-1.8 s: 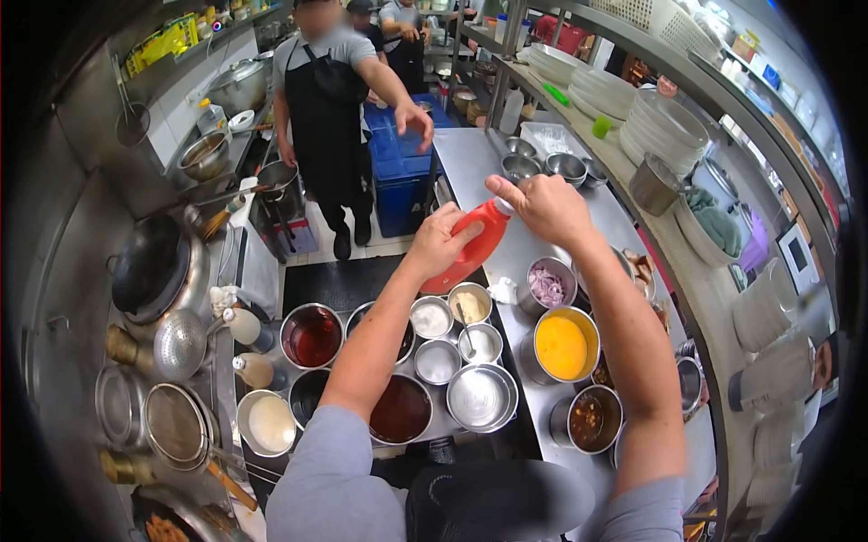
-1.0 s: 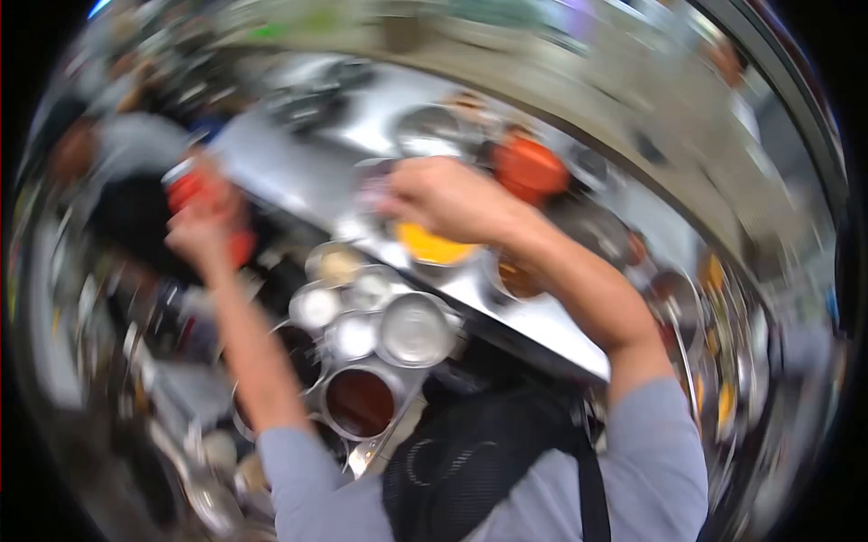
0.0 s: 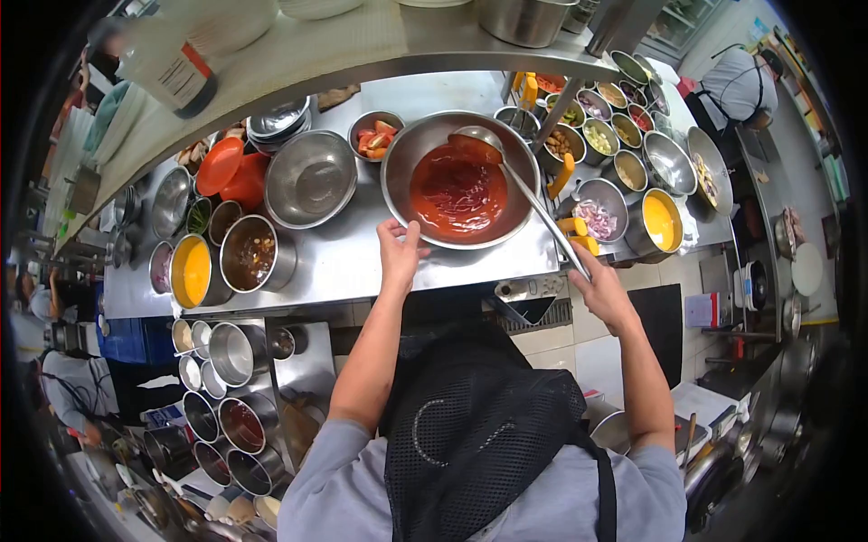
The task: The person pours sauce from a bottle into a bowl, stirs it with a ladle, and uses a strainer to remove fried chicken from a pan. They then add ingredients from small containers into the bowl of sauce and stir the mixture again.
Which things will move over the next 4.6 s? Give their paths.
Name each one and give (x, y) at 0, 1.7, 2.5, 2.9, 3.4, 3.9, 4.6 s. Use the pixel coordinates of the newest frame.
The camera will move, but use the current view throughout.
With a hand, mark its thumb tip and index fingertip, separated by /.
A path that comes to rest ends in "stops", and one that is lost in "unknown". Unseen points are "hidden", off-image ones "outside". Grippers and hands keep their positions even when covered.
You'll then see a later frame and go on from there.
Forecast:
long steel ladle: (522, 187) (485, 225) hidden hidden hidden hidden hidden
left hand: (414, 218)/(402, 218) (415, 224)/(409, 217) (501, 489)/(486, 486) outside outside outside outside
right hand: (573, 272)/(575, 243) (496, 313)/(508, 286) outside (320, 540)/(300, 538) outside outside outside

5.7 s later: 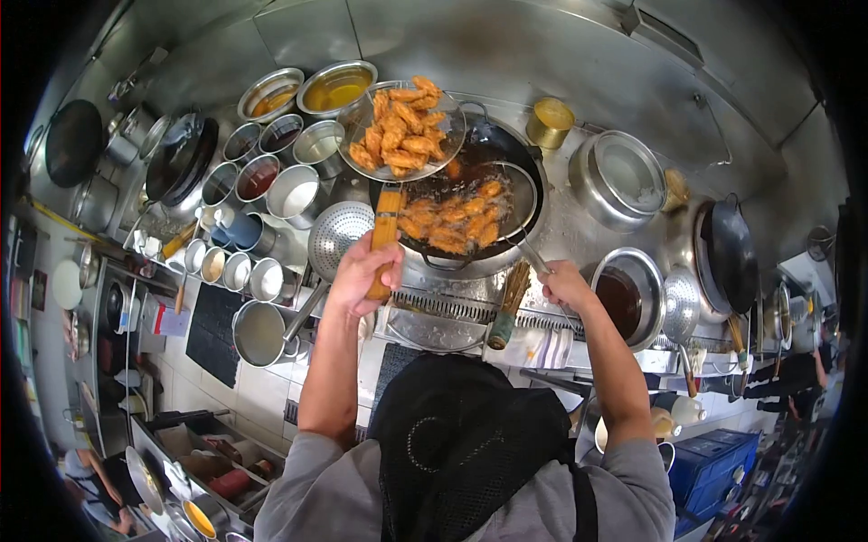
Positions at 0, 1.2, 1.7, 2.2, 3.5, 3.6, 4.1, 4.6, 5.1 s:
wire strainer with wooden handle: (403, 131) (400, 183) (447, 183) (448, 194) (412, 113) (412, 112) (399, 151) (388, 190) (387, 183)
fine mesh strainer with metal handle: (496, 201) (517, 173) (476, 138) (435, 164) (484, 204) (469, 210) (480, 179) (491, 181) (496, 182)
batch of fried chicken pieces: (401, 130) (402, 181) (448, 174) (444, 194) (411, 108) (410, 106) (400, 147) (389, 188) (389, 178)
left hand: (396, 245)/(396, 232) (412, 289)/(402, 281) (443, 287)/(437, 279) (442, 298)/(441, 287) (394, 239)/(397, 223) (392, 237)/(398, 222) (388, 281)/(390, 263) (388, 305)/(384, 295) (386, 302)/(385, 288)
right hand: (541, 272)/(541, 279) (557, 264)/(556, 271) (537, 246)/(541, 226) (530, 273)/(525, 243) (524, 272)/(523, 277) (506, 276)/(506, 282) (511, 250)/(511, 256) (528, 261)/(524, 263) (547, 268)/(544, 271)

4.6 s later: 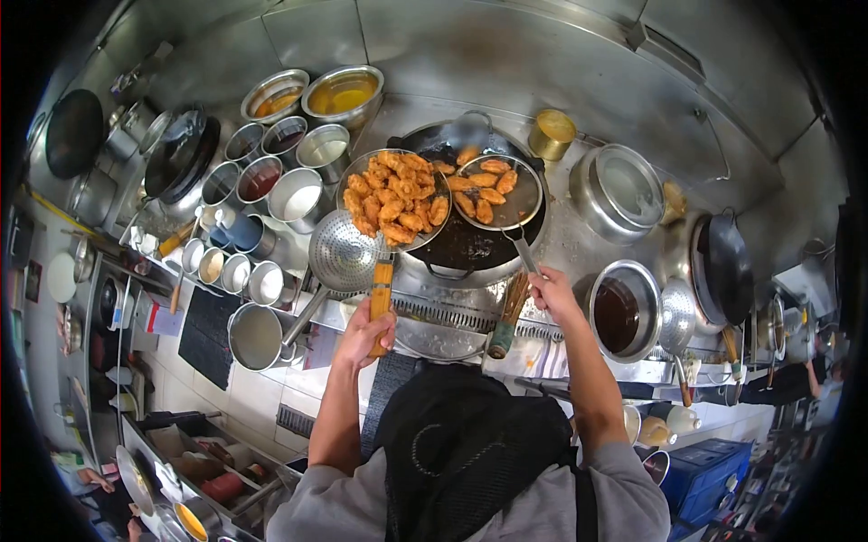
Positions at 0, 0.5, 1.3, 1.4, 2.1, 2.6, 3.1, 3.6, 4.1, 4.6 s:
wire strainer with wooden handle: (395, 198) (388, 194) (365, 188) (367, 187) (424, 196) (442, 201) (441, 205) (439, 209) (432, 203) (430, 150)
fine mesh strainer with metal handle: (498, 192) (508, 192) (498, 194) (499, 193) (491, 149) (455, 160) (439, 160) (441, 161) (524, 107) (516, 196)
batch of fried chicken pieces: (395, 195) (388, 190) (364, 183) (366, 182) (424, 193) (440, 197) (440, 203) (437, 210) (429, 199) (429, 145)
left hand: (393, 313)/(389, 303) (392, 310)/(390, 296) (372, 309)/(369, 297) (375, 309)/(371, 295) (440, 290)/(432, 283) (451, 291)/(444, 286) (455, 291)/(451, 287) (454, 291)/(448, 287) (439, 301)/(434, 294) (407, 268)/(409, 252)
right hand: (530, 272)/(527, 274) (550, 280)/(547, 283) (537, 286)/(532, 282) (539, 287)/(534, 283) (582, 244)/(580, 251) (557, 209)/(561, 205) (541, 224)/(543, 218) (542, 234)/(541, 226) (587, 222)/(591, 214) (561, 279)/(563, 274)

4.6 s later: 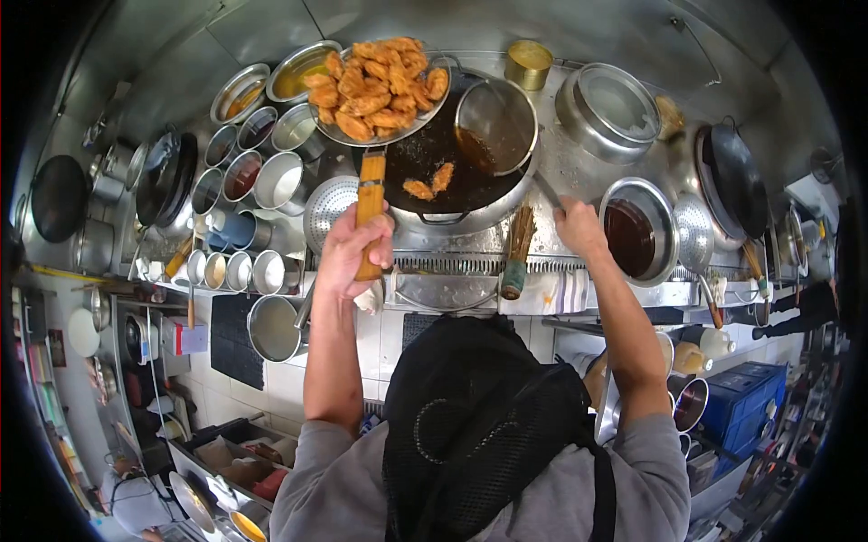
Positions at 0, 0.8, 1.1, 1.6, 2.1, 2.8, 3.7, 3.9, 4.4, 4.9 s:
wire strainer with wooden handle: (380, 93) (358, 100) (366, 132) (392, 151) (386, 154) (387, 91) (401, 72) (394, 89) (366, 106) (348, 115)
fine mesh strainer with metal handle: (495, 126) (451, 156) (510, 114) (405, 84) (458, 59) (576, 75) (428, 142) (432, 138) (495, 73) (471, 152)
batch of fried chicken pieces: (377, 89) (354, 95) (362, 129) (388, 149) (384, 151) (385, 85) (398, 68) (391, 85) (362, 103) (344, 112)
left hand: (383, 218)/(383, 201) (378, 222)/(374, 212) (390, 249)/(386, 235) (410, 257)/(406, 246) (410, 266)/(406, 251) (380, 229)/(383, 210) (399, 221)/(402, 199) (402, 228)/(401, 209) (381, 245)/(381, 227) (366, 253)/(367, 234)
right hand: (561, 204)/(563, 199) (523, 230)/(522, 236) (591, 207)/(591, 213) (534, 156)/(538, 140) (553, 164)/(551, 158) (618, 193)/(624, 176) (492, 194)/(489, 197) (492, 196)/(489, 197) (566, 152)/(571, 147) (546, 214)/(541, 204)

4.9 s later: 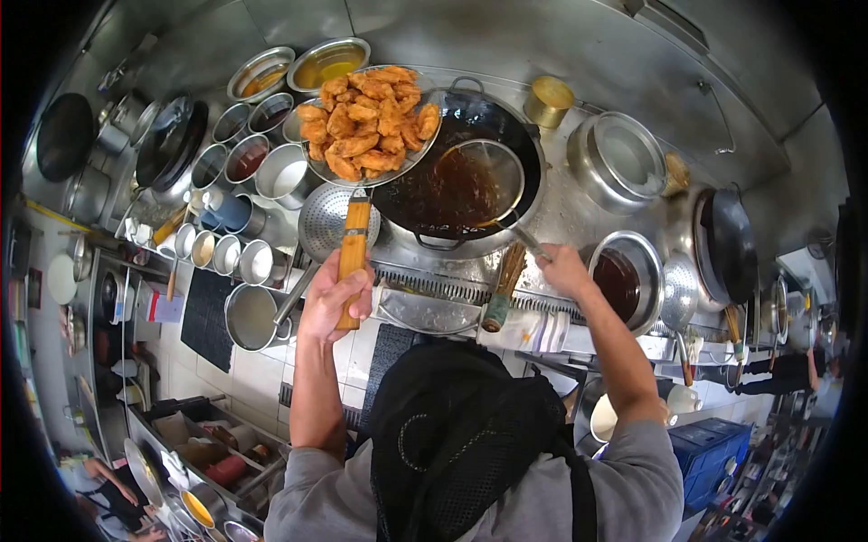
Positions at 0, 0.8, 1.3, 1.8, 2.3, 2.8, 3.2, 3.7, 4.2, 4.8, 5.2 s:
wire strainer with wooden handle: (369, 127) (389, 131) (420, 141) (468, 140) (593, 192) (631, 273) (629, 281) (626, 281) (641, 287) stops
fine mesh strainer with metal handle: (479, 182) (443, 154) (558, 97) (587, 169) (568, 240) (534, 191) (531, 205) (531, 202) (415, 185) (328, 240) (331, 223)
batch of fried chicken pieces: (366, 123) (387, 126) (417, 136) (465, 134) (595, 186) (634, 268) (629, 277) (627, 276) (641, 283) stops
left hand: (363, 270)/(366, 251) (376, 292)/(381, 266) (396, 300)/(400, 275) (425, 295)/(430, 274) (538, 323)/(547, 303) (604, 363)/(600, 356) (598, 370)/(596, 363) (596, 371)/(592, 362) (548, 375)/(553, 339) (342, 463)/(352, 443) (325, 486)/(322, 470)
right hand: (541, 256)/(537, 245) (474, 234)/(468, 230) (547, 200)/(561, 185) (587, 250)/(591, 246) (543, 280)/(540, 271) (514, 308)/(520, 293) (511, 322)/(518, 307) (506, 323)/(513, 310) (460, 323)/(461, 307) (394, 285)/(401, 287) (376, 265)/(379, 255)

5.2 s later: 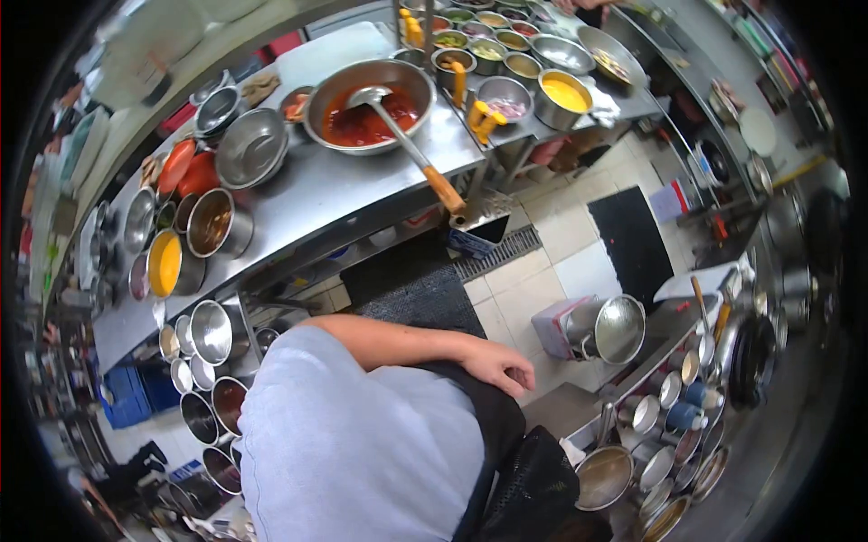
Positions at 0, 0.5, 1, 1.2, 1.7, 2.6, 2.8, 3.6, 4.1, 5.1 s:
long steel ladle: (404, 141) (392, 131) (411, 90) (437, 113) (435, 100) (448, 131) (451, 107) (456, 150) (445, 124) (427, 125)
left hand: (519, 392)/(526, 386) (401, 205)/(393, 200) (336, 137)/(334, 141) (336, 136)/(334, 141) (336, 136)/(336, 140) (339, 139)/(337, 143) (341, 138)/(339, 140) (345, 138)/(343, 142) (368, 168)/(364, 176) (347, 139)/(348, 130)
right hand: (554, 473)/(556, 478) (446, 200)/(449, 160) (460, 146)/(452, 116) (496, 157)/(487, 131) (494, 148)/(488, 125) (492, 181)/(492, 176) (495, 175)/(500, 159) (499, 215)/(501, 195) (482, 210)/(485, 175) (431, 206)/(444, 190)

